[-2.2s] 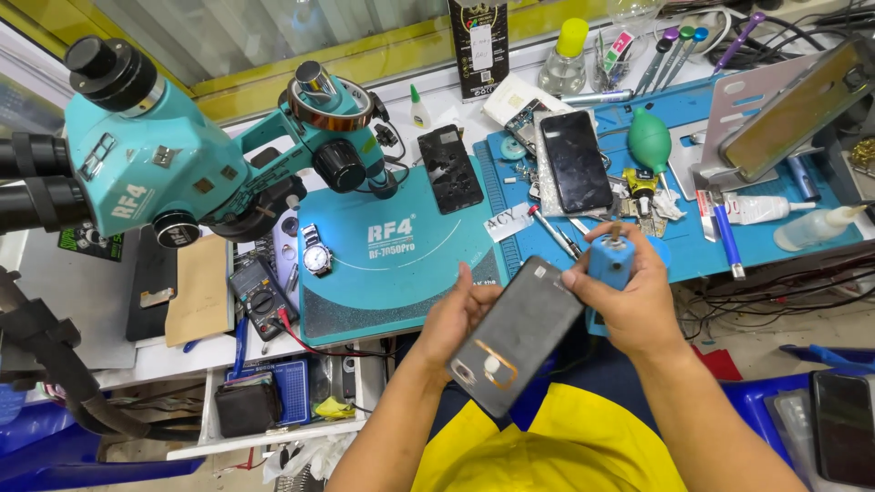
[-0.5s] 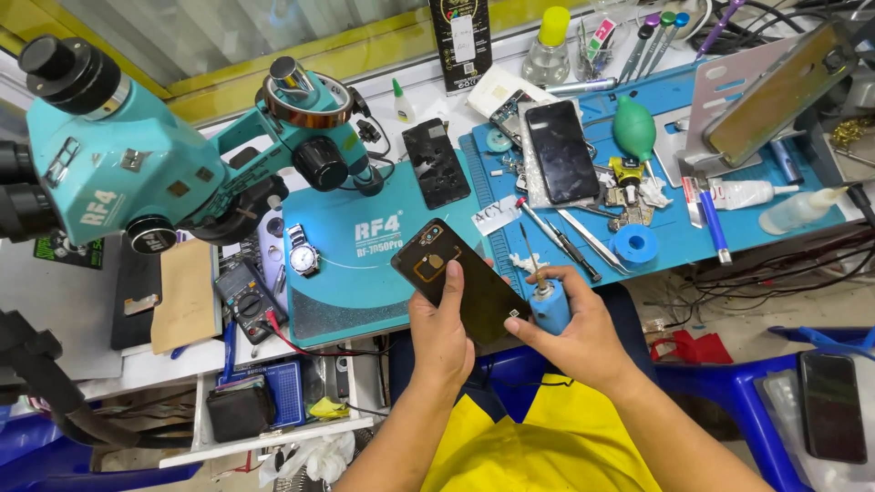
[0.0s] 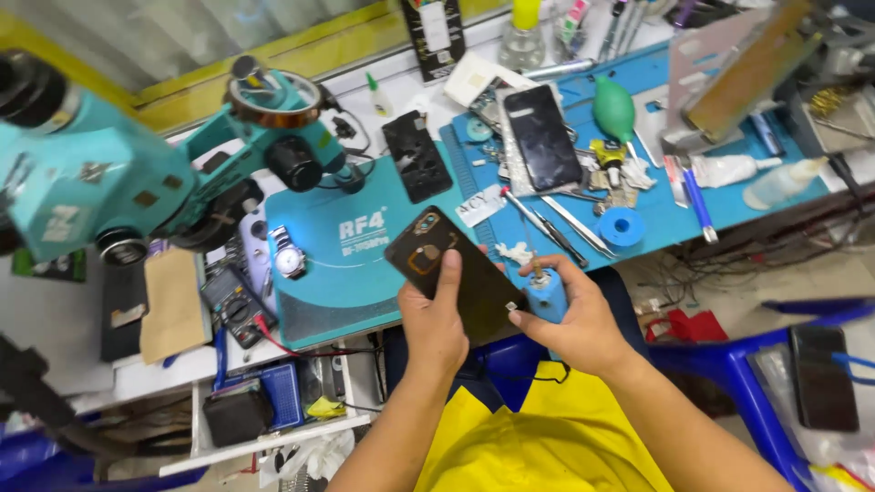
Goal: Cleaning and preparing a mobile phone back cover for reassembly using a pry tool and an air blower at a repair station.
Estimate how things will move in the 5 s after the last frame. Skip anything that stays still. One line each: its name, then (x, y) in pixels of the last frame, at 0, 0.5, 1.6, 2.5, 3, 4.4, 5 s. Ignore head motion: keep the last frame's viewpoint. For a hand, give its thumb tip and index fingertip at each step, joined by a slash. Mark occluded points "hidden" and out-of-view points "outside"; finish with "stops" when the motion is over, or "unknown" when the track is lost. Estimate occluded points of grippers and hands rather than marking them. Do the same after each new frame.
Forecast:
black phone back cover: (457, 275) (439, 281) (500, 256) (380, 289) (379, 294) (398, 294) (403, 298)
blue rotary glue remover tool: (545, 298) (569, 286) (595, 250) (525, 290) (507, 312) (500, 308) (500, 303)
left hand: (464, 247)/(473, 249) (429, 249)/(457, 250) (423, 257)/(444, 256) (409, 255)/(404, 225) (410, 258)/(408, 229) (425, 264)/(411, 244) (432, 270)/(406, 251)
right hand: (514, 320)/(523, 276) (553, 278)/(554, 239) (569, 231)/(593, 196) (495, 294)/(501, 248) (482, 316)/(477, 251) (471, 312)/(466, 243) (472, 308)/(466, 242)

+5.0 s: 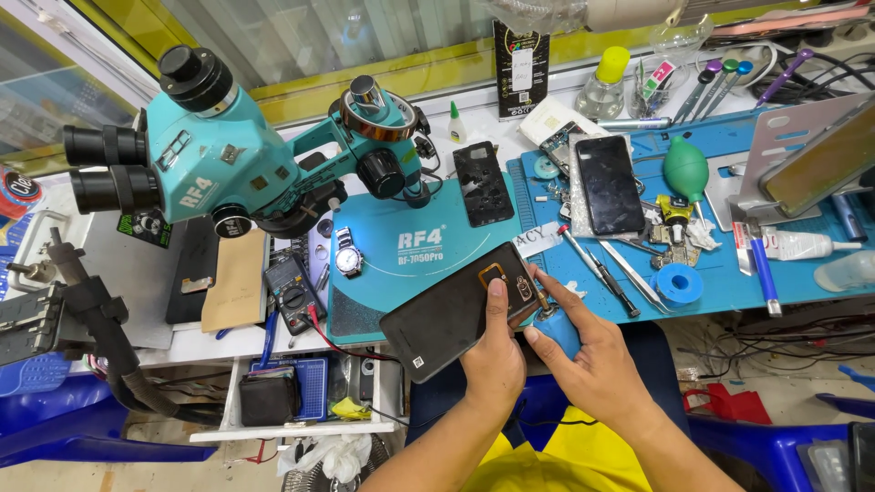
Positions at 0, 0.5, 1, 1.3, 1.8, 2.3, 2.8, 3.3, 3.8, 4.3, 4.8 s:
black phone back cover: (459, 312) (436, 304) (441, 306) (442, 305) (449, 306) (453, 312) (460, 315) (453, 300) (465, 299) (469, 297) (471, 291)
blue rotary glue remover tool: (558, 333) (611, 324) (561, 345) (558, 345) (557, 342) (579, 337) (566, 341) (635, 319) (604, 335) (608, 336) (612, 333)
left hand: (494, 289)/(468, 267) (469, 275)/(467, 246) (473, 279)/(484, 250) (473, 280)/(486, 253) (480, 280)/(496, 255) (494, 285)/(513, 268) (500, 289)/(507, 273) (497, 283)/(482, 266) (513, 292)/(504, 278) stops
right hand: (530, 332)/(532, 269) (587, 320)/(600, 259) (536, 350)/(539, 284) (531, 348)/(538, 282) (529, 344)/(541, 280) (553, 338)/(564, 270) (539, 341)/(552, 274) (607, 314)/(633, 252) (579, 341)/(585, 270) (583, 339)/(585, 273) (588, 332)/(590, 268)

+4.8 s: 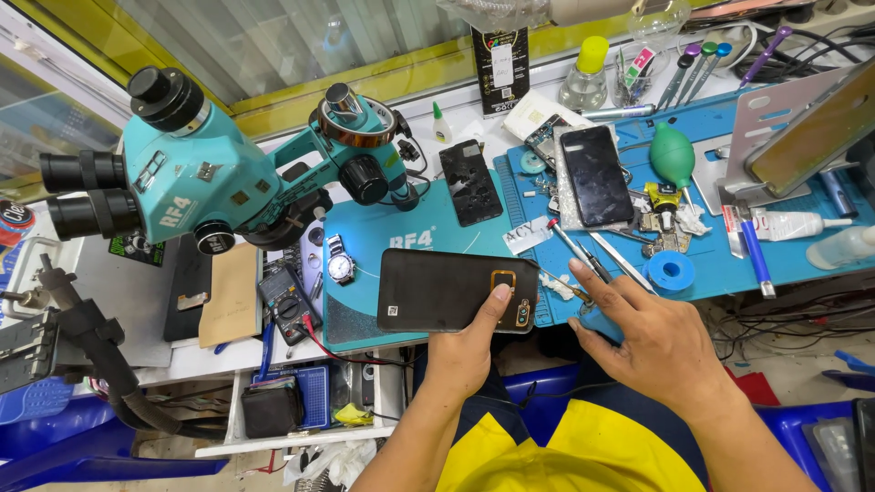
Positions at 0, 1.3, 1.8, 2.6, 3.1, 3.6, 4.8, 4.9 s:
black phone back cover: (458, 291) (458, 289) (448, 313) (445, 326) (453, 307) (453, 305) (429, 312) (428, 313)
blue rotary glue remover tool: (602, 324) (615, 323) (577, 339) (577, 334) (590, 337) (606, 327) (551, 365) (550, 365)
left hand: (503, 293)/(496, 276) (500, 294)/(490, 273) (497, 294)/(481, 276) (503, 306)/(487, 285) (499, 295)/(489, 279) (501, 296)/(495, 282) (465, 288)/(471, 257) (464, 289)/(471, 260)
right hand: (578, 324)/(575, 260) (590, 326)/(596, 263) (550, 344)/(559, 273) (552, 338)/(570, 267) (563, 340)/(573, 271) (577, 327)/(599, 260) (525, 369)/(525, 303) (524, 369)/(524, 303)

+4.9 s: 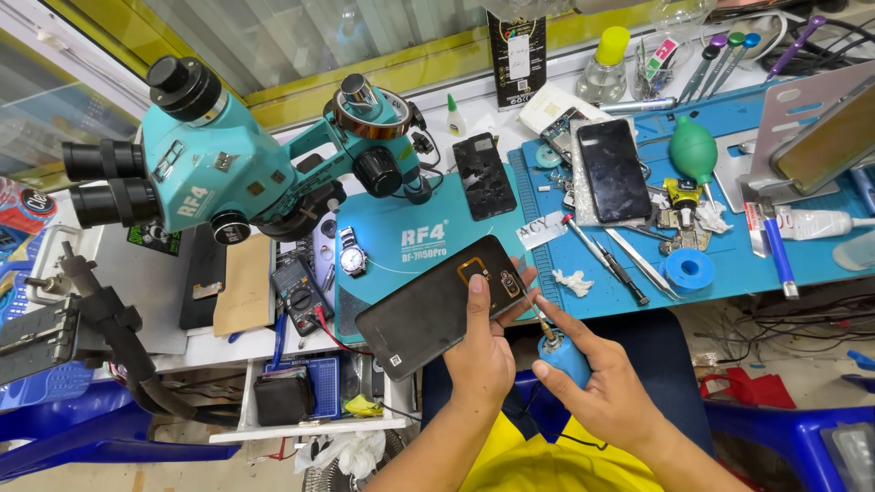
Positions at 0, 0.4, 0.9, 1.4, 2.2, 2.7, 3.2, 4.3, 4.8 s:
black phone back cover: (440, 306) (441, 308) (445, 306) (419, 324) (460, 302) (480, 289) (475, 290) (489, 301) (468, 284)
blue rotary glue remover tool: (563, 361) (563, 361) (563, 360) (612, 333) (593, 336) (596, 342) (602, 340) (636, 332) (598, 323)
left hand: (478, 283)/(484, 254) (476, 284)/(479, 255) (480, 282)/(484, 257) (454, 294)/(432, 266) (502, 291)/(487, 271) (507, 287)/(525, 300) (504, 287)/(516, 277) (535, 284)/(542, 264) (496, 264)/(509, 281)
right hand: (536, 364)/(537, 298) (535, 365)/(539, 299) (533, 361)/(541, 297) (599, 309)/(613, 263) (563, 339)/(581, 270) (567, 343)/(576, 287) (573, 339)/(582, 283) (601, 317)/(628, 280) (564, 310)/(589, 283)

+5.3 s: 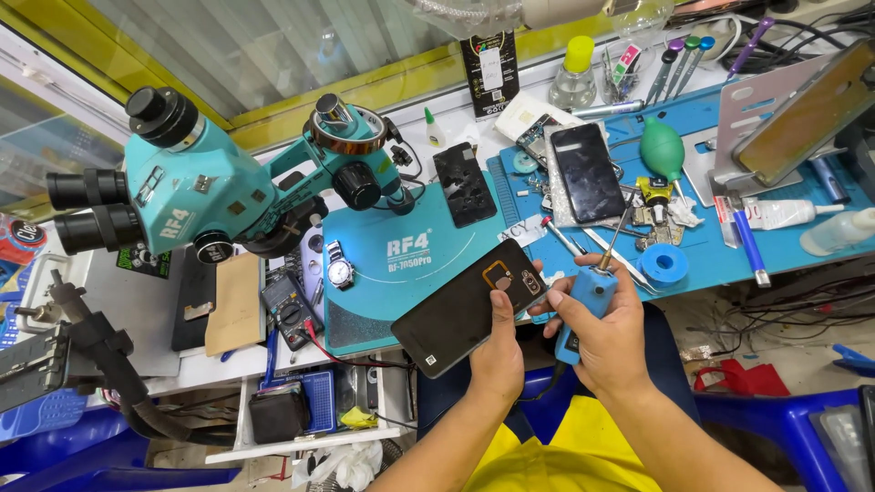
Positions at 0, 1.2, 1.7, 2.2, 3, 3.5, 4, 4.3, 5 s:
black phone back cover: (469, 307) (522, 322) (496, 302) (489, 302) (497, 308) (485, 308) (484, 320) stops
blue rotary glue remover tool: (585, 307) (612, 305) (581, 330) (563, 338) (563, 323) (583, 326) (593, 323) (602, 321) (601, 320)
left hand: (500, 293)/(525, 269) (527, 295)/(520, 261) (496, 272)/(499, 251) (487, 273)/(493, 254) (501, 282)/(504, 261) (498, 283)/(499, 268) (501, 295)/(506, 278) (503, 298)/(508, 283) (505, 301)/(509, 282)
right hand: (555, 294)/(579, 260) (587, 295)/(597, 260) (557, 336)/(558, 279) (543, 345)/(543, 286) (542, 322)/(557, 266) (560, 333)/(557, 270) (574, 330)/(561, 268) stops

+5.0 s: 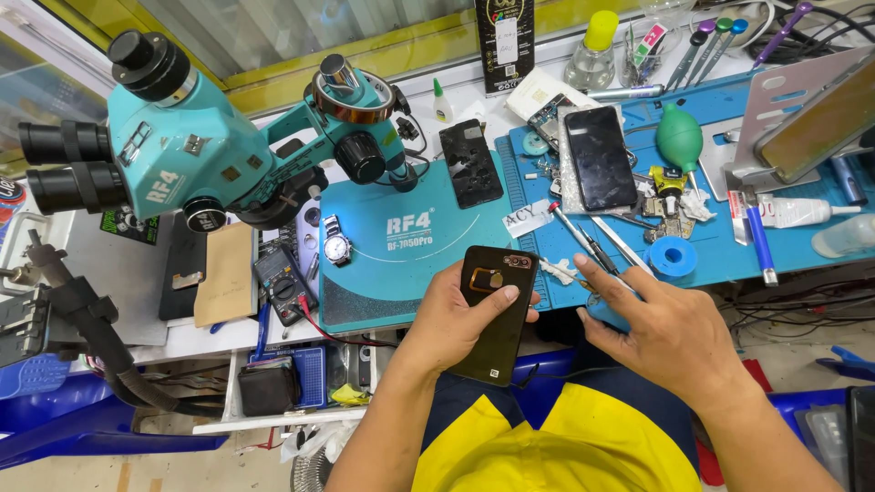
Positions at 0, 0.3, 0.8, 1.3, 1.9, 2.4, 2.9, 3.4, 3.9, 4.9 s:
black phone back cover: (492, 314) (495, 317) (497, 317) (493, 315) (497, 315) (495, 318) (499, 323) (498, 323) (499, 326) (500, 331)
blue rotary glue remover tool: (610, 313) (605, 314) (612, 305) (626, 312) (620, 313) (617, 311) (618, 318) (620, 319) (622, 320) (655, 288)
left hand: (515, 289)/(518, 269) (518, 290)/(521, 271) (521, 294)/(524, 275) (517, 289)/(521, 272) (521, 290)/(523, 275) (519, 293)/(522, 279) (526, 300)/(528, 284) stops
right hand: (584, 316)/(579, 258) (582, 318)/(574, 258) (589, 309)/(583, 254) (602, 319)/(589, 260) (597, 320)/(584, 263) (596, 316)/(583, 262) (596, 321)/(584, 269) (600, 324)/(585, 270) (599, 326)/(584, 273) (632, 285)/(646, 229)

